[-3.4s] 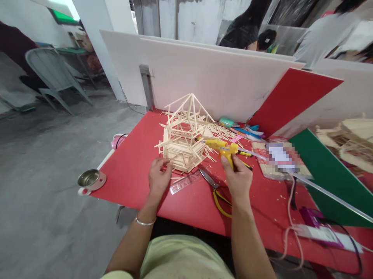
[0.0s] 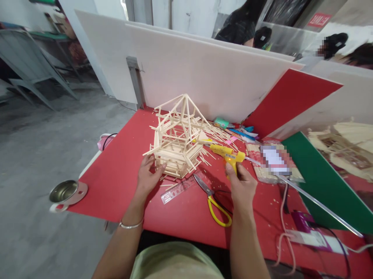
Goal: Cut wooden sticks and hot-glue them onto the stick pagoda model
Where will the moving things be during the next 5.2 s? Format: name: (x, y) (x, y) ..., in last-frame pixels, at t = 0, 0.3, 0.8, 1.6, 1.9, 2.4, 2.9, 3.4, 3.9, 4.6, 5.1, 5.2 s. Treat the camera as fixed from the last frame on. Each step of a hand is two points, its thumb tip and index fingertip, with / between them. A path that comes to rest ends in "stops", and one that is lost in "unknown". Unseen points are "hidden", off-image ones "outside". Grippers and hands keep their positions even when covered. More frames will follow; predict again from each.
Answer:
yellow hot glue gun: (230, 154) (233, 154) (231, 146) (237, 130) (231, 134) (231, 133) (233, 133) (249, 155) (253, 162) (250, 162) stops
left hand: (164, 164)/(161, 160) (164, 164)/(162, 160) (161, 163)/(161, 163) (161, 163)/(162, 163) (160, 163)/(161, 163) (161, 164)/(162, 162) (161, 163)/(162, 161) (200, 186)/(199, 191) (241, 169)/(233, 167) (234, 167)/(230, 165) (236, 170)/(237, 170) (233, 169)/(234, 170)
right hand: (228, 166)/(228, 165) (231, 166)/(231, 166) (229, 158)/(235, 151) (241, 141)/(245, 136) (235, 143)/(239, 137) (235, 143)/(239, 137) (237, 140)/(239, 137) (258, 161)/(252, 168) (265, 170)/(255, 175) (260, 169)/(250, 174) stops

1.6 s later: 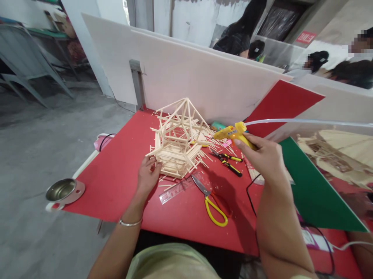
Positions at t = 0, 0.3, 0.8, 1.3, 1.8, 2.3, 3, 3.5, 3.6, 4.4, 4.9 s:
yellow hot glue gun: (234, 133) (229, 136) (229, 136) (231, 135) (245, 157) (249, 163) (246, 164) (247, 164) (246, 164) (218, 157) (217, 154)
left hand: (160, 163)/(161, 163) (160, 164)/(161, 164) (160, 164)/(162, 162) (161, 164)/(161, 161) (199, 185)/(198, 190) (238, 169)/(231, 168) (232, 167)/(228, 166) (233, 170)/(234, 170) (230, 170)/(231, 170) (172, 175)/(169, 184) (156, 162)/(150, 167)
right hand: (238, 143)/(241, 139) (233, 145)/(236, 140) (233, 145)/(236, 140) (234, 143)/(236, 140) (253, 162)/(248, 169) (260, 170)/(250, 176) (255, 170)/(246, 175) (255, 169)/(246, 175) (254, 169)/(246, 175) (221, 169)/(220, 164) (218, 165)/(219, 161)

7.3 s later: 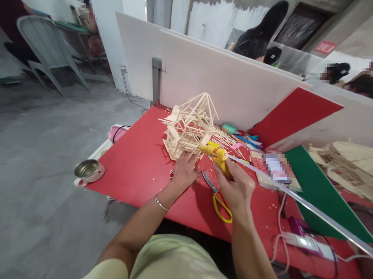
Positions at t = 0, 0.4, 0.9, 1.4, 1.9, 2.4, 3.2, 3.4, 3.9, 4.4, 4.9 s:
yellow hot glue gun: (216, 153) (208, 149) (208, 161) (204, 164) (223, 163) (308, 197) (243, 187) (242, 186) (242, 186) (246, 184) (217, 170)
left hand: (197, 166)/(199, 156) (175, 154)/(174, 157) (175, 155)/(175, 149) (183, 161)/(184, 155) (193, 166)/(189, 163) (181, 160)/(179, 156) (180, 154)/(178, 153) (180, 153)/(177, 156) (182, 158)/(179, 152) (185, 161)/(181, 153) (185, 161)/(181, 153)
right hand: (218, 167)/(222, 159) (208, 163)/(214, 157) (207, 172)/(211, 166) (209, 173)/(211, 166) (222, 174)/(225, 169) (304, 210)/(312, 205) (244, 190)/(244, 186) (226, 192)/(224, 187) (235, 191)/(235, 187) (240, 193)/(242, 192) (216, 179)/(216, 179)

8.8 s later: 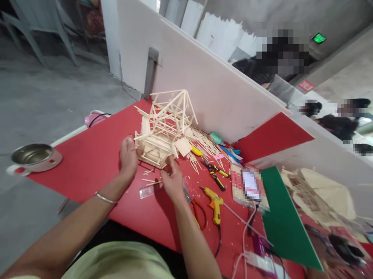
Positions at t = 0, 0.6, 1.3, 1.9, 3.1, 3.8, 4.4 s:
wooden stick pagoda model: (165, 130) (167, 122) stops
long wooden stick: hidden hidden hidden hidden (194, 174) (164, 169) (163, 163)
left hand: (132, 143)/(136, 141) (142, 147)/(144, 150) (152, 152)/(152, 157) (158, 159)/(158, 162) unknown
right hand: (162, 172)/(168, 155) (164, 175)/(164, 165) (174, 174)/(171, 174) (200, 167)/(198, 167) (199, 196)/(195, 194) (167, 188)/(159, 190) (164, 181)/(158, 185)

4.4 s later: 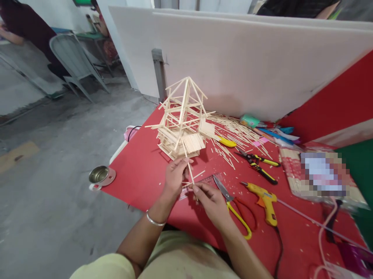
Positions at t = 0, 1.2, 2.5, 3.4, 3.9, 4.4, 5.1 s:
black and yellow snips: (256, 163) (256, 163) (256, 163) (244, 181) (232, 179) (232, 184) (232, 186)
long wooden stick: (189, 167) (191, 165) (206, 179) (216, 175) (221, 168) (225, 173) (218, 169)
left hand: (189, 158)/(192, 162) (190, 153)/(192, 157) (208, 171)/(207, 171) (220, 172)/(218, 176) (218, 175)/(217, 181) (223, 180)/(221, 190) (218, 176)/(216, 183)
right hand: (194, 187)/(190, 190) (198, 183)/(194, 188) (268, 181)/(269, 169) (252, 193)/(248, 174) (239, 191)/(237, 168) (241, 196)/(234, 172) (242, 201)/(232, 180)

